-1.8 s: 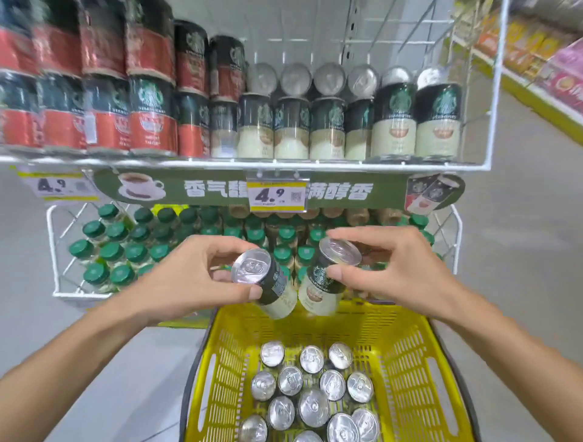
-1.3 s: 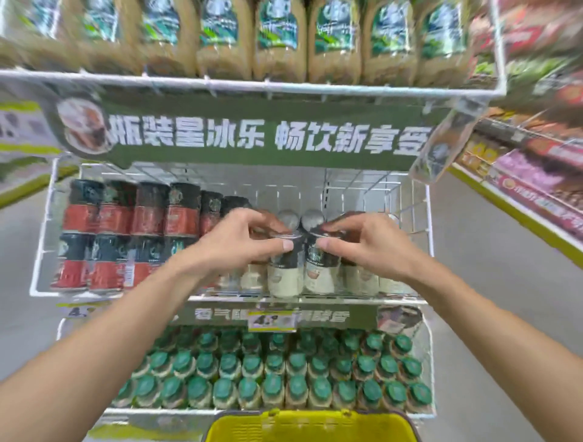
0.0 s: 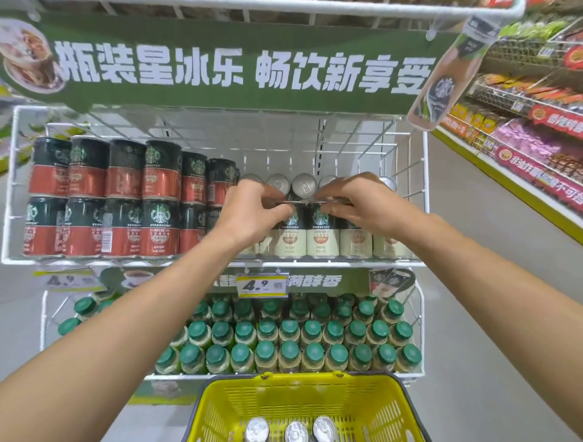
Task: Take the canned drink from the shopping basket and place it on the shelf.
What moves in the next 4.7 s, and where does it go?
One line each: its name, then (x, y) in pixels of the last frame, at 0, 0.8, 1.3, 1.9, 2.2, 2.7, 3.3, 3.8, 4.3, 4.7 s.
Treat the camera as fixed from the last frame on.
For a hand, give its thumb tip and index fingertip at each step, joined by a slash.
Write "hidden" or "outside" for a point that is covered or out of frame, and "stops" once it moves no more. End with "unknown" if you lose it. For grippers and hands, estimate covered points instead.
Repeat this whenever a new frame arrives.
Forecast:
black and cream coffee can: outside outside outside outside outside (310, 260) (332, 174) (333, 185) (336, 186) (353, 186)
black and cream coffee can: outside outside outside outside outside (361, 254) (368, 170) (367, 185) (366, 185) (383, 186)
left hand: (291, 206)/(285, 198) (285, 423)/(272, 360) outside outside outside (318, 242)/(317, 223) (347, 141)/(332, 140) (352, 159)/(327, 171) (340, 169)/(325, 178) (362, 166)/(344, 177)
right hand: (321, 207)/(315, 199) (315, 413)/(320, 346) outside outside outside (368, 243)/(361, 219) (365, 140)/(369, 119) (354, 159)/(377, 154) (365, 166)/(377, 153) (385, 164)/(390, 167)

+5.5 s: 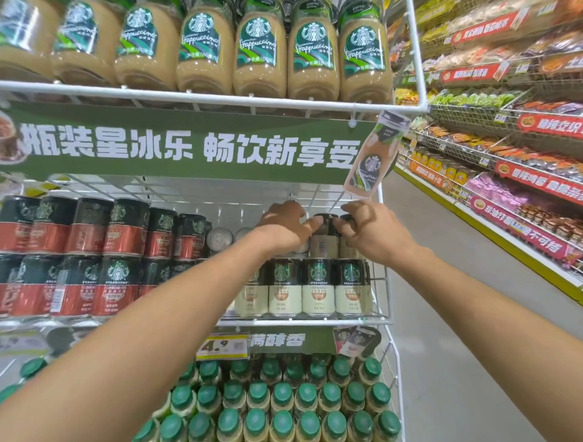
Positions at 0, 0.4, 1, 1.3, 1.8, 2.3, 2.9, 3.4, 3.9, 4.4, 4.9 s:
black and cream coffee can: outside outside outside outside outside outside outside (223, 411) (248, 245) (261, 229) (265, 236)
black and cream coffee can: outside outside outside outside outside outside outside (282, 396) (285, 247) (293, 230) (293, 236)
left hand: (322, 216)/(301, 230) (280, 294)/(254, 269) outside outside outside outside outside (205, 402)/(228, 363) (237, 211)/(245, 205) (268, 203)/(265, 203) (258, 217)/(264, 211)
right hand: (336, 218)/(346, 214) (284, 277)/(300, 241) outside/(290, 440) outside outside outside outside (286, 367)/(272, 331) (285, 221)/(284, 217) (293, 200)/(292, 208) (292, 210)/(282, 211)

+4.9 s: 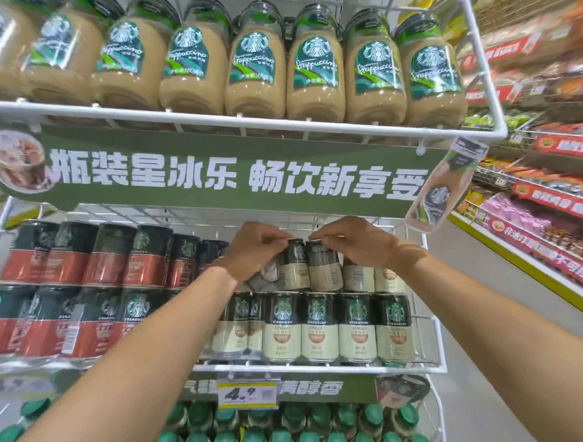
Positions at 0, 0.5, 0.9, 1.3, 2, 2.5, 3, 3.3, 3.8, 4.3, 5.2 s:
left hand: (286, 244)/(293, 239) (304, 248)/(297, 241) (297, 247)/(292, 242) (298, 249)/(296, 245) (301, 248)/(299, 249) (299, 296)/(258, 310) outside outside outside outside outside
right hand: (323, 238)/(311, 238) (315, 255)/(320, 248) (326, 253)/(320, 244) (317, 250)/(320, 246) (329, 251)/(325, 245) (328, 297)/(352, 299) outside/(369, 421) outside outside outside outside

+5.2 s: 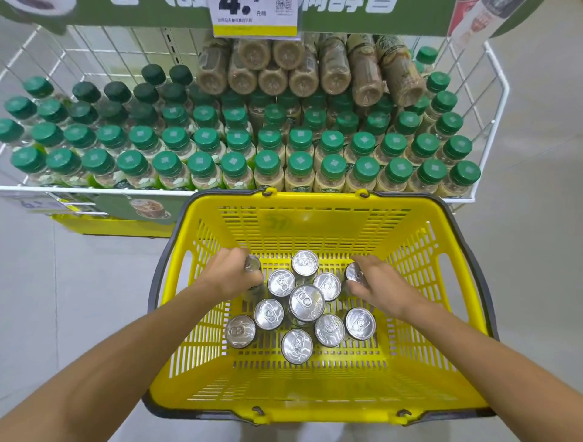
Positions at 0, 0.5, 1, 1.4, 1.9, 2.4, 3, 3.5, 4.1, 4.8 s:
black and cream coffee can: (252, 273) (257, 213) hidden outside outside outside outside outside stops
black and cream coffee can: (354, 277) (379, 210) hidden outside outside outside outside outside stops
left hand: (255, 274)/(246, 276) (258, 217)/(254, 203) unknown
right hand: (347, 282)/(353, 259) (395, 194)/(383, 192) unknown

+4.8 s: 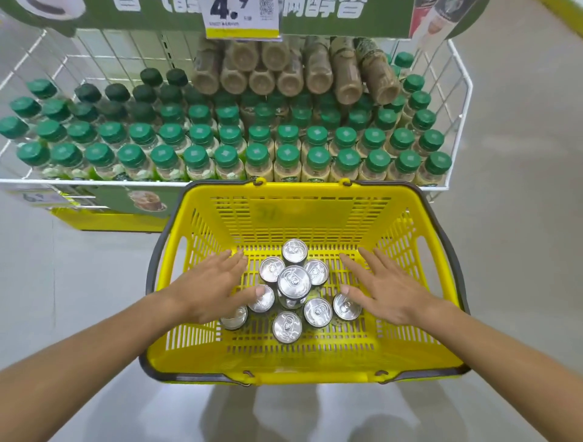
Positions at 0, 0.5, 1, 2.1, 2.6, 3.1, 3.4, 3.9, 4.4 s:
black and cream coffee can: (234, 317) (238, 316) (217, 139) outside outside outside outside outside outside
black and cream coffee can: (347, 306) (345, 306) (385, 148) outside outside outside outside outside outside
left hand: (262, 292)/(247, 255) (240, 327)/(239, 306) (215, 167)/(237, 141) outside outside outside outside outside outside
right hand: (344, 287)/(342, 252) (339, 323)/(332, 284) (388, 171)/(375, 130) outside outside outside outside outside outside

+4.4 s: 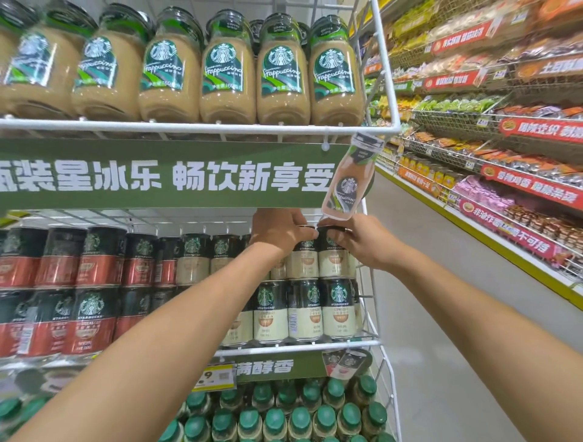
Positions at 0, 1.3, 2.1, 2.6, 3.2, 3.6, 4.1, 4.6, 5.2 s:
black and cream coffee can: outside outside outside outside outside (155, 325) (222, 251) (233, 256) (234, 255)
black and cream coffee can: outside outside outside outside outside (232, 307) (258, 249) (268, 253) (268, 253)
left hand: (319, 232)/(307, 228) outside outside outside outside (165, 263)/(154, 314) (223, 218)/(222, 223) (235, 238)/(232, 230) (235, 247)/(228, 228)
right hand: (333, 232)/(320, 227) outside outside outside outside (267, 265)/(253, 308) (266, 216)/(261, 225) (296, 226)/(308, 208) (267, 233)/(263, 230)

